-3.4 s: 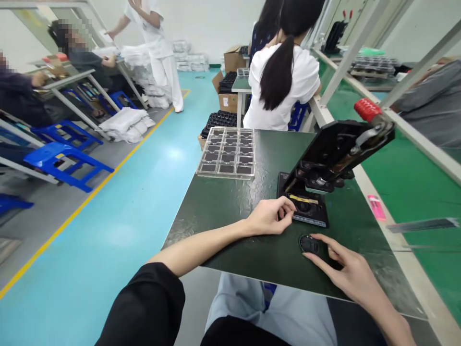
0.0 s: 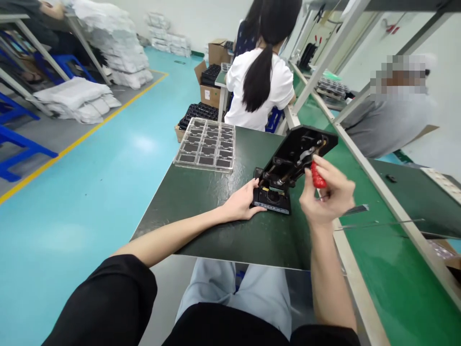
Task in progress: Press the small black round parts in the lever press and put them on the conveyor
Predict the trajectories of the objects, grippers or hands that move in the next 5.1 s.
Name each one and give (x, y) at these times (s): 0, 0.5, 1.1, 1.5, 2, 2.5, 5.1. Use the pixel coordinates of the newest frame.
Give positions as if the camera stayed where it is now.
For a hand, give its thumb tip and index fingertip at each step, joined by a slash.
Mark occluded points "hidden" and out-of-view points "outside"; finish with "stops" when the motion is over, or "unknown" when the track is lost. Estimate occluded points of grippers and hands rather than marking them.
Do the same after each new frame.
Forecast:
small black round part: (274, 196) (274, 196) (269, 196) (269, 192) (307, 234) (394, 230) (437, 266)
press lever with red handle: hidden (362, 108) (324, 114) stops
left hand: (266, 211)/(261, 181) (266, 211)/(260, 183) (260, 206)/(259, 185) (258, 204)/(255, 189) (258, 201)/(255, 188) (257, 199)/(253, 186) unknown

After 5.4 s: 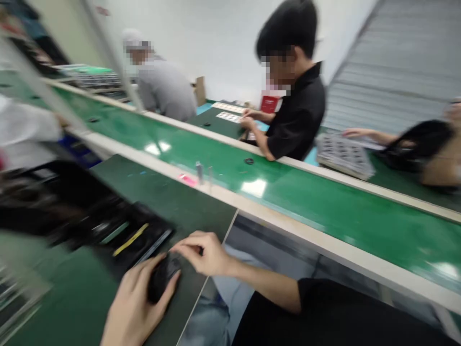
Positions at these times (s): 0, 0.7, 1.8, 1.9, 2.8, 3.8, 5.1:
small black round part: (164, 274) (192, 256) (195, 255) (194, 255) (193, 253) (191, 259) (173, 267)
thin metal pin tool: hidden hidden hidden hidden (173, 251) hidden (181, 232)
left hand: (173, 276)/(165, 258) (189, 274)/(173, 259) (190, 274)/(172, 258) (191, 275)/(171, 258) (188, 274)/(167, 252) (190, 276)/(168, 254) (170, 274)/(154, 258)
right hand: (176, 250)/(168, 256) (142, 234)/(151, 242) (138, 240)/(147, 244) (137, 240)/(149, 243) (166, 264)/(180, 263) (171, 263)/(181, 269) (175, 252)/(170, 241)

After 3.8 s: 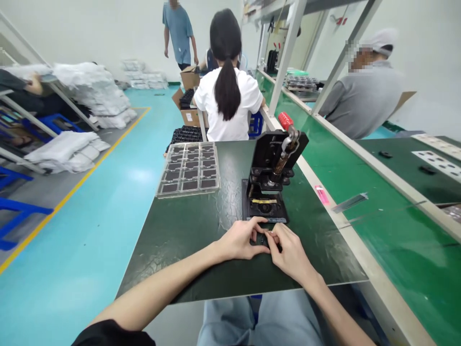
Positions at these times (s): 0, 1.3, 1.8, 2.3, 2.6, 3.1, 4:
left hand: (269, 255)/(267, 223) (264, 238)/(261, 216) (265, 238)/(261, 215) (267, 248)/(265, 221) (269, 252)/(267, 223) stops
right hand: (270, 232)/(273, 245) (282, 231)/(281, 220) (291, 224)/(283, 226) (278, 222)/(275, 232) (281, 225)/(280, 235) stops

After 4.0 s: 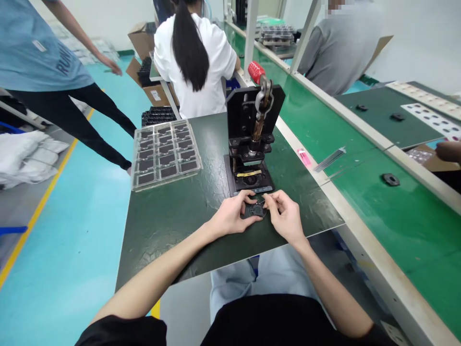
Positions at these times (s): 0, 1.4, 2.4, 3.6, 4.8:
small black round part: (254, 209) (259, 205) (259, 212) (251, 179) (251, 179)
left hand: (261, 220)/(255, 197) (264, 211)/(254, 192) (246, 190)/(244, 189) (244, 189)/(235, 183) (243, 188)/(233, 184)
right hand: (265, 197)/(267, 206) (274, 191)/(271, 197) (254, 220)/(261, 205) (271, 48)/(269, 94) (249, 47)/(276, 77)

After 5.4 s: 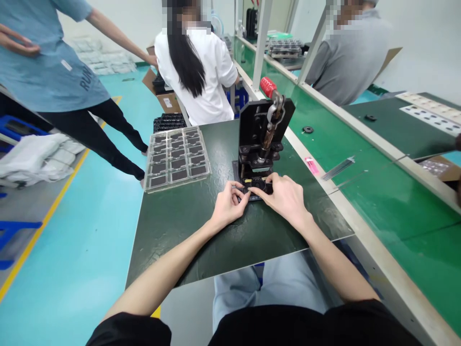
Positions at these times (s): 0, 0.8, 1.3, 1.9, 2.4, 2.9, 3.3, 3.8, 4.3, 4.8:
small black round part: (259, 186) (389, 187) hidden hidden (378, 174) stops
small black round part: (308, 130) (308, 130) (308, 130) (349, 152) (360, 226) (265, 217) (260, 225) (259, 227) (260, 228) (262, 227)
thin metal pin tool: hidden hidden hidden hidden (363, 251) hidden hidden hidden hidden (274, 214)
left hand: (250, 194)/(242, 190) (248, 192)/(241, 190) (247, 193)/(242, 190) (247, 193)/(243, 192) (267, 220)/(267, 215) (265, 208)/(268, 209) (273, 227)/(270, 212) (271, 245)/(271, 216) (266, 241)/(269, 215) (270, 241)/(271, 215)
right hand: (252, 188)/(267, 187) (375, 186)/(390, 193) (336, 153)/(340, 148) (327, 156)/(331, 159) (345, 235)/(344, 238) (286, 218)/(279, 215) (276, 180)/(266, 180) (258, 175)/(253, 180) (257, 177)/(262, 181) (275, 212)/(279, 221)

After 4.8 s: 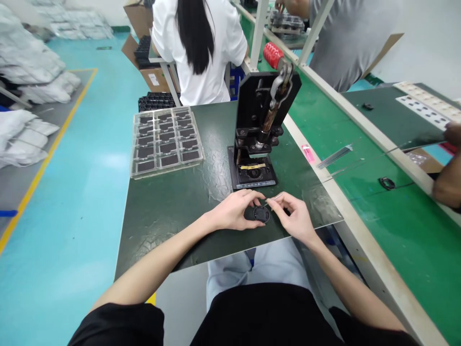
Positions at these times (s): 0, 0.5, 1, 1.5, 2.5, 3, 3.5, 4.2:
thin metal pin tool: (268, 201) (268, 202) (280, 197) (293, 191) hidden hidden (289, 189) hidden
left hand: (263, 226)/(265, 201) (264, 225)/(264, 200) (265, 225)/(263, 199) (265, 225)/(262, 200) (267, 222)/(262, 196) (267, 222)/(262, 197) (266, 221)/(260, 198) (249, 178)/(241, 181)
right hand: (269, 199)/(272, 208) (267, 204)/(271, 212) (266, 206)/(272, 216) (287, 191)/(288, 186) (267, 198)/(269, 204) (267, 202)/(266, 209) (297, 187)/(293, 194) (262, 212)/(262, 199)

